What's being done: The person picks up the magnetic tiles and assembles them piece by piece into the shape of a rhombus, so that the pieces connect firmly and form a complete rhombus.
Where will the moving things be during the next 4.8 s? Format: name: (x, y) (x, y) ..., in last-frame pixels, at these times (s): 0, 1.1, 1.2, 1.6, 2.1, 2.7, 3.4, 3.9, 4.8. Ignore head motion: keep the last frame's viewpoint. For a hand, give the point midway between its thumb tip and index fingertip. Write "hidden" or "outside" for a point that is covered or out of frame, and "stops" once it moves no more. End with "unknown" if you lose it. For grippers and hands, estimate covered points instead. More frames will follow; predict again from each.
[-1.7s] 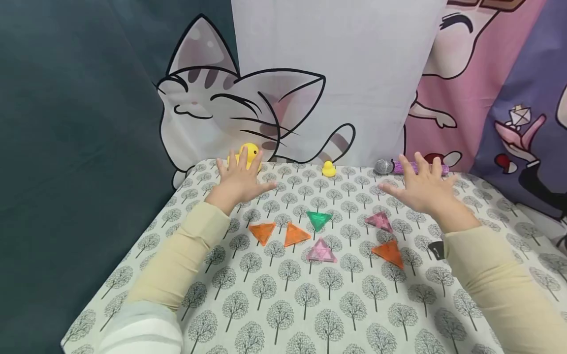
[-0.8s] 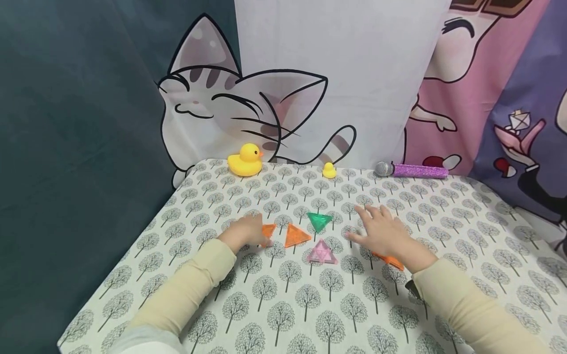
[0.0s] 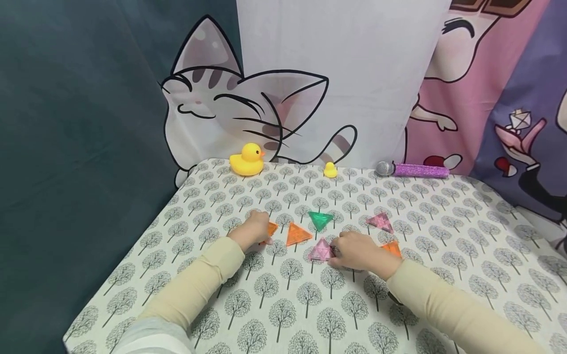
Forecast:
orange triangular magnetic tile: (271, 229) (307, 238) stops
orange triangular magnetic tile: (297, 234) hidden hidden hidden hidden hidden hidden (338, 239) (343, 247)
left hand: (268, 235) (309, 237) (310, 237) (311, 238) (315, 237) (311, 240) (318, 245) (311, 242) (309, 240)
right hand: (330, 258) (330, 258) (330, 258) (330, 257) (328, 253) (328, 243) (328, 243) (346, 247) (344, 248)

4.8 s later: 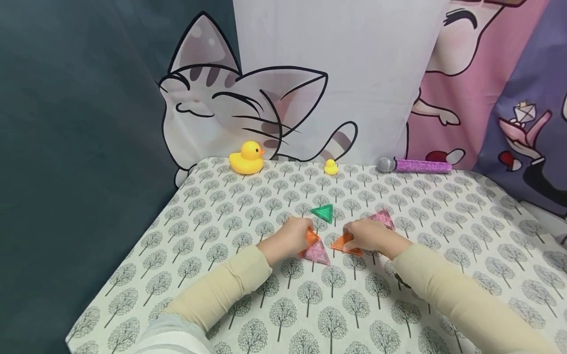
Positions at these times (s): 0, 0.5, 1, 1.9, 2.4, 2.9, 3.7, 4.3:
orange triangular magnetic tile: (311, 238) (311, 239) (310, 239) (317, 240) (305, 245) (270, 228) (260, 225) (255, 219)
orange triangular magnetic tile: (344, 245) (348, 248) (336, 247) (325, 247) (316, 240) (281, 221) (269, 219) (265, 214)
pink triangular magnetic tile: (316, 253) (317, 253) (318, 253) (318, 255) (309, 247) (276, 228) (268, 225) (262, 223)
left hand: (309, 239) (309, 239) (310, 239) (323, 242) (311, 236) (274, 219) (267, 209) (317, 218)
right hand: (345, 246) (349, 244) (337, 242) (330, 245) (342, 244) (371, 240) (394, 252) (391, 251)

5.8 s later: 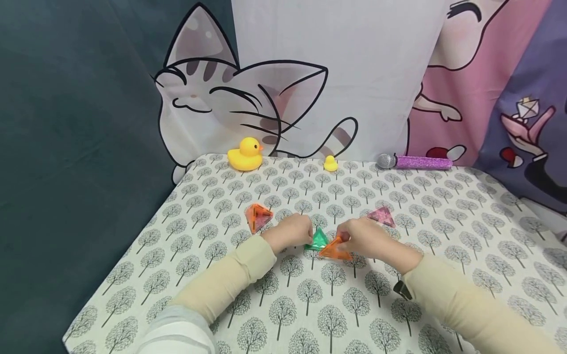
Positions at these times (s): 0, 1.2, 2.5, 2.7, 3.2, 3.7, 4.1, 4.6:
orange triangular magnetic tile: (336, 251) (323, 247) stops
pink triangular magnetic tile: (382, 215) (382, 215) (376, 215) (376, 215) (377, 218) (358, 226) (347, 230) (336, 237)
right hand: (340, 250) (337, 237) (377, 220) (379, 221) (380, 215) (363, 222) (352, 226) (339, 232)

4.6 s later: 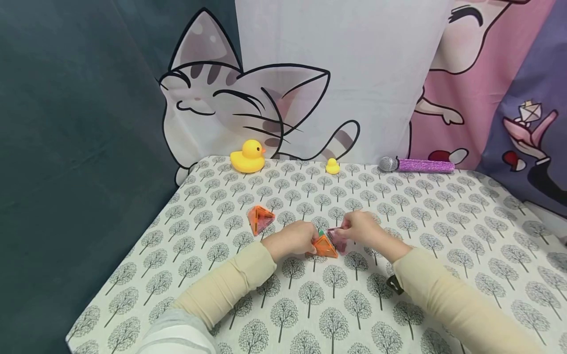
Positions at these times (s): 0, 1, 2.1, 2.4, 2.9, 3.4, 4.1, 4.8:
orange triangular magnetic tile: (255, 219) (255, 219) (265, 224) (279, 230) (297, 237) (309, 239) (318, 240) (320, 241)
orange triangular magnetic tile: (265, 213) (265, 213) (273, 216) (286, 221) (302, 227) (313, 228) (320, 229) hidden
orange triangular magnetic tile: (325, 248) (321, 245) (341, 246) (342, 247) (342, 246) (342, 247) (341, 245) (336, 242)
green triangular magnetic tile: (321, 233) hidden (334, 237) (335, 238) (334, 239) (334, 240) (331, 239) hidden
pink triangular magnetic tile: (263, 223) (263, 223) (272, 227) (287, 231) (306, 236) (318, 236) hidden hidden
pink triangular magnetic tile: (338, 239) (331, 234) (346, 232) (346, 231) (346, 231) (344, 232) (337, 231) hidden
left hand: (314, 255) (310, 241) (261, 218) (278, 226) (297, 232) (309, 235) (319, 236) (324, 236)
right hand: (341, 234) (323, 240) (339, 238) (340, 238) (342, 246) (341, 241) (338, 239) (331, 236)

